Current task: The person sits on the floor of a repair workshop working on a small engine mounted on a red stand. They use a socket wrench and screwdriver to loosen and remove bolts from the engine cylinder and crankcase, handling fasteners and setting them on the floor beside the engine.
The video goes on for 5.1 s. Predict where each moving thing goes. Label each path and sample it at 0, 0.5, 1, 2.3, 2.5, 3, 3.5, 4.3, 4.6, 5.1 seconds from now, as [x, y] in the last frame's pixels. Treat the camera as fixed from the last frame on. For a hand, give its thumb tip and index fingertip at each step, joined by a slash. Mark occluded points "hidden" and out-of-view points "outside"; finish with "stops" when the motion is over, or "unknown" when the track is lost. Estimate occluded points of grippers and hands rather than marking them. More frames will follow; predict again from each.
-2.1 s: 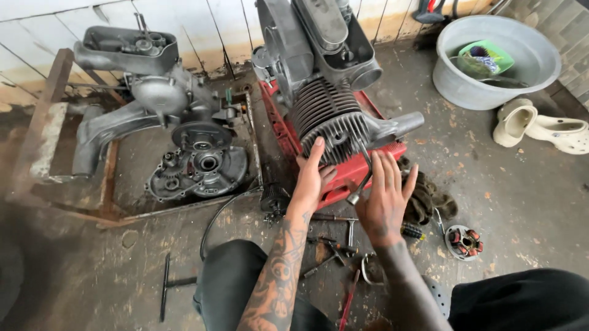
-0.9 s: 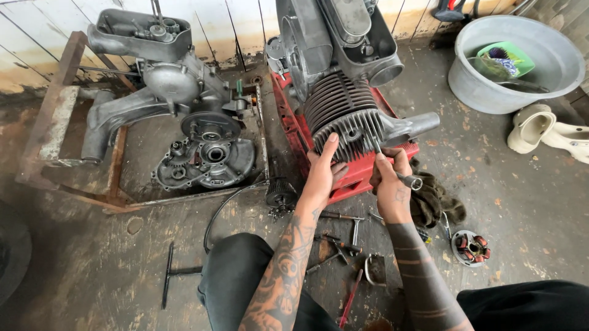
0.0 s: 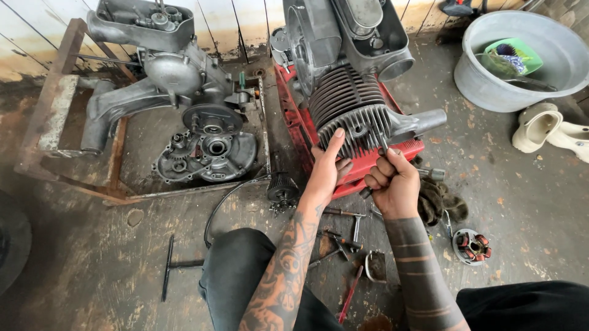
Y-shaped three-way socket wrench: [396, 169] [392, 177] [386, 233] [360, 236] [359, 234] [349, 236] [328, 239] [417, 203] [435, 222] [442, 240]
small metal nut: hidden hidden hidden hidden hidden hidden [280, 225] [380, 167] [410, 186] [409, 194]
left hand: [339, 136]/[324, 146] [338, 135]/[320, 145] [320, 167]/[304, 158] [280, 216]/[277, 212] [278, 219]/[273, 216] [271, 216]/[268, 216] [286, 226]/[281, 226] [381, 175]/[376, 166] [412, 182]/[404, 181] [411, 189]/[403, 187]
right hand: [392, 152]/[387, 156] [392, 167]/[387, 168] [383, 217]/[383, 220] [357, 226]/[360, 230] [356, 224]/[359, 228] [347, 225]/[348, 229] [324, 227]/[328, 232] [415, 200]/[414, 199] [427, 215]/[425, 210] [431, 233]/[433, 227]

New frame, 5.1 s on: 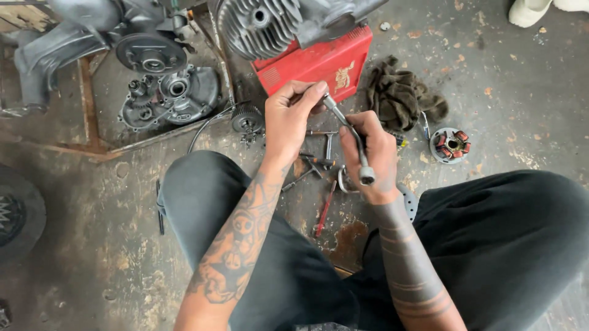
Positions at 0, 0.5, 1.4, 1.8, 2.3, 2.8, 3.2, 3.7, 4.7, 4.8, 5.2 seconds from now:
Y-shaped three-way socket wrench: [355, 135] [349, 134] [314, 93] [310, 74] [309, 69] [307, 73] [308, 77] [307, 80] [302, 88] [305, 88] [307, 90]
left hand: [323, 87]/[319, 88] [313, 91]/[314, 90] [293, 90]/[295, 64] [283, 81]/[287, 69] [286, 74]/[291, 65] [295, 62]/[299, 59] [293, 60]/[304, 75] [294, 59]/[304, 71] [286, 60]/[294, 73] [287, 59]/[292, 73] [292, 65]/[297, 75]
right hand: [343, 130]/[346, 123] [340, 125]/[339, 123] [307, 84]/[305, 82] [300, 62]/[300, 61] [301, 59]/[301, 56] [301, 52]/[302, 60] [306, 56]/[298, 66] [304, 91]/[309, 82] [321, 74]/[310, 96] [325, 79]/[319, 106] [333, 81]/[315, 101]

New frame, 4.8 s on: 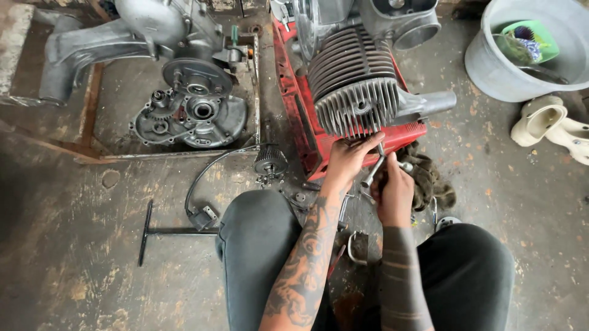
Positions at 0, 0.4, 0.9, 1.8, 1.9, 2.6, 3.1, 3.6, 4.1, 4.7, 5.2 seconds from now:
left hand: [386, 134]/[380, 145] [383, 138]/[379, 145] [387, 135]/[380, 148] [389, 135]/[383, 143] [390, 133]/[384, 143] [389, 133]/[375, 151] [387, 134]/[379, 144] [385, 137]/[378, 146] [387, 134]/[376, 147] [383, 140]/[374, 175] [331, 130]/[321, 122]
right hand: [397, 153]/[382, 174] [403, 157]/[378, 168] [371, 171]/[382, 156] [395, 161]/[388, 173] [375, 167]/[389, 159] [391, 159]/[381, 176] [394, 159]/[382, 182] [388, 165]/[386, 171] [373, 164]/[393, 151] [369, 154]/[381, 147] [382, 144]/[387, 146]

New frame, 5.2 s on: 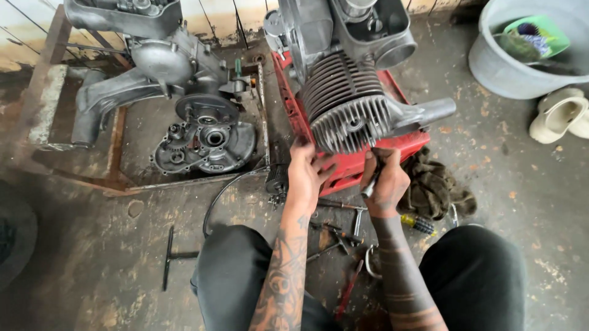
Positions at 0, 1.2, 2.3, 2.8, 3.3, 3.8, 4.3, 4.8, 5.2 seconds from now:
Y-shaped three-way socket wrench: [377, 170] [381, 169] [379, 206] [357, 225] [352, 223] [369, 218] [409, 216] [421, 231] [413, 228]
left hand: [314, 145]/[309, 138] [334, 134]/[312, 129] [299, 224]/[294, 219] [281, 223]/[274, 219] [282, 202]/[277, 208] [266, 210]/[262, 211] [291, 140]/[287, 120] [388, 205]/[398, 192] [389, 210]/[397, 187]
right hand: [370, 154]/[375, 156] [376, 159]/[380, 155] [373, 193]/[375, 192] [355, 211]/[353, 215] [351, 211]/[350, 216] [370, 204]/[368, 210] [399, 206]/[402, 193] [411, 224]/[412, 209] [397, 226]/[400, 213]

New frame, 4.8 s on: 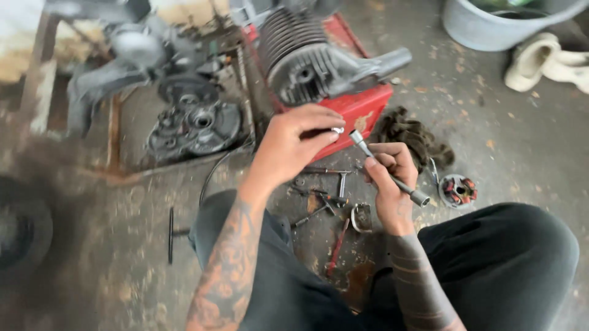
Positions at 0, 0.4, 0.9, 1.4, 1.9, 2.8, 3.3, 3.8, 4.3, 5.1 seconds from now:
Y-shaped three-way socket wrench: [379, 165] [372, 164] [343, 160] [346, 158] [340, 153] [317, 123] [318, 131] [315, 131] [319, 134] [320, 128]
small metal nut: [338, 131] [337, 134] [315, 118] [316, 122] hidden hidden hidden hidden hidden hidden
left hand: [338, 138]/[344, 125] [339, 143]/[343, 121] [307, 124]/[322, 108] [310, 126]/[318, 112] [311, 134]/[324, 105] [309, 111]/[312, 110] [309, 110]/[312, 113] [314, 108]/[314, 113] [309, 110]/[312, 113] [309, 109]/[309, 112]
right hand: [369, 160]/[370, 149] [358, 164]/[361, 152] [330, 154]/[333, 141] [340, 148]/[337, 140] [329, 146]/[335, 130] [311, 123]/[311, 104] [321, 111]/[315, 113] [305, 140]/[316, 120] [333, 130]/[319, 151] [330, 131]/[318, 144]

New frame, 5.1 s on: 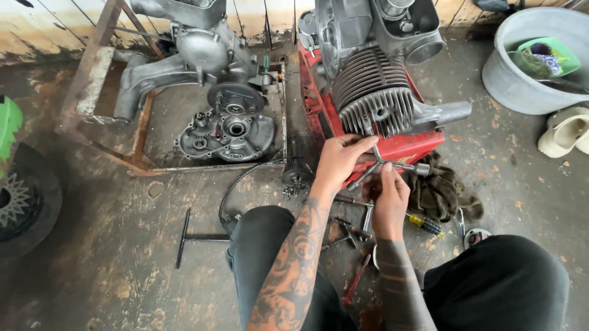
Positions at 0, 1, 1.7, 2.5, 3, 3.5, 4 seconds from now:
right hand: [389, 166]/[374, 176] [382, 164]/[366, 177] [410, 155]/[377, 175] [369, 166]/[375, 161] [364, 164]/[377, 159] [361, 162]/[376, 162] [360, 160]/[375, 161]

